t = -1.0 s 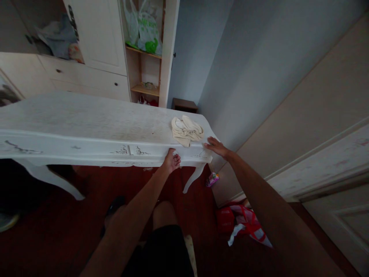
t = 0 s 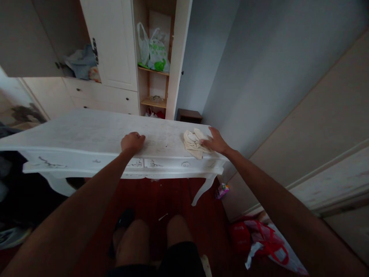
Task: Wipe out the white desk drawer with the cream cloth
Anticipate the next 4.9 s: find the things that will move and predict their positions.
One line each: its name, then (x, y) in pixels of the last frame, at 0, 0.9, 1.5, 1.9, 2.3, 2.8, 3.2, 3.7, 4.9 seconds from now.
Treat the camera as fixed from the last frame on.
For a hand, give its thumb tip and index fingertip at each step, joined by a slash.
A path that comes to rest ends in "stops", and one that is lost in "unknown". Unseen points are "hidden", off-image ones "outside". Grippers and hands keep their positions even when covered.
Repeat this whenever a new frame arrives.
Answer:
cream cloth: (195, 142) hidden hidden (185, 172) (182, 174) (147, 173) (173, 173) (209, 176) (196, 177)

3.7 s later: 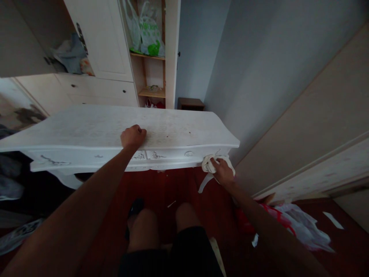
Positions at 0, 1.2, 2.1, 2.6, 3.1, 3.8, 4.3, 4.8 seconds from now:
cream cloth: (214, 164) (200, 165) (185, 125) (192, 128) stops
left hand: (142, 131)/(141, 133) (144, 133)/(141, 133) (143, 132)/(141, 134) (143, 132)/(141, 134) (141, 131)/(140, 134) (136, 124)/(138, 133) (139, 130)/(134, 119) (140, 131)/(141, 130)
right hand: (215, 169)/(211, 159) (198, 161)/(196, 151) (186, 133)/(188, 117) (221, 119)/(219, 127) (223, 124)/(222, 132) (228, 121)/(225, 127) (223, 124)/(229, 121) (227, 122)/(226, 130)

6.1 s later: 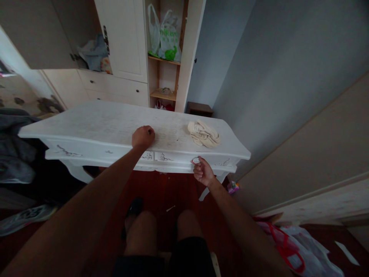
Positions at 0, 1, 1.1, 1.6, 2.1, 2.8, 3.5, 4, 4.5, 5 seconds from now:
white desk drawer: (194, 160) (198, 179) (198, 182) (198, 187) (197, 190) (197, 190) (202, 193) stops
left hand: (151, 132)/(153, 132) (151, 131)/(152, 132) (151, 131)/(152, 132) (151, 131)/(152, 131) (151, 131)/(152, 132) (151, 131)/(152, 132) (151, 132)/(152, 132) (151, 132)/(151, 133) (169, 127)/(169, 127) (215, 140)/(205, 124)
right hand: (197, 156)/(194, 162) (208, 197)/(197, 205) (208, 203)/(197, 211) (212, 217)/(199, 226) (209, 228)/(197, 236) (208, 231)/(194, 240) (231, 143)/(235, 146) (230, 138)/(232, 139) (234, 135)/(236, 138) (231, 136)/(233, 138)

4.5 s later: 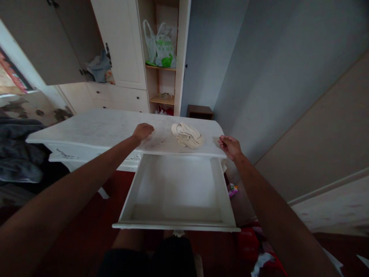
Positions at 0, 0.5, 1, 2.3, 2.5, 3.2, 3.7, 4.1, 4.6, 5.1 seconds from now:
cream cloth: (187, 135) (194, 138) (187, 179) (163, 169) (163, 169) (166, 170) (199, 169) (200, 186) (197, 202) (152, 204)
left hand: (154, 130)/(155, 130) (199, 141)/(191, 126) (182, 171)/(176, 166) (164, 182)/(166, 165) (166, 171)/(164, 162) (175, 165)/(169, 159) (211, 173)/(211, 162) (206, 193)/(214, 185) (204, 215)/(216, 215) (152, 215)/(167, 210)

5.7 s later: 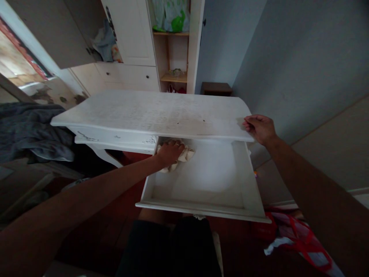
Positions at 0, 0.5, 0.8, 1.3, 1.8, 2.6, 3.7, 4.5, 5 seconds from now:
cream cloth: (176, 156) (174, 154) (174, 161) (175, 179) (153, 153) (177, 207) (231, 153) (211, 157) (218, 151)
left hand: (175, 161)/(184, 147) (178, 159)/(179, 140) (177, 167)/(176, 149) (173, 175)/(174, 166) (146, 148)/(146, 136) (195, 211)/(199, 197) (256, 151)/(253, 151) (219, 166)/(226, 155) (218, 153)/(216, 140)

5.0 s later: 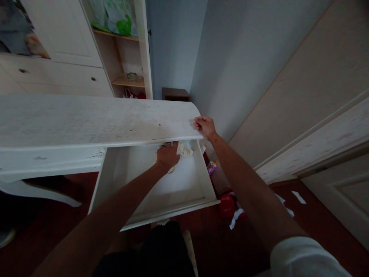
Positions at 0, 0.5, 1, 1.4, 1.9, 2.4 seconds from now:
cream cloth: (178, 153) (179, 162) (179, 161) (179, 162) (179, 162) hidden
left hand: (178, 155)/(175, 143) (184, 151)/(175, 150) (183, 152)/(184, 145) (188, 157)/(191, 150) (187, 157)/(191, 152) unknown

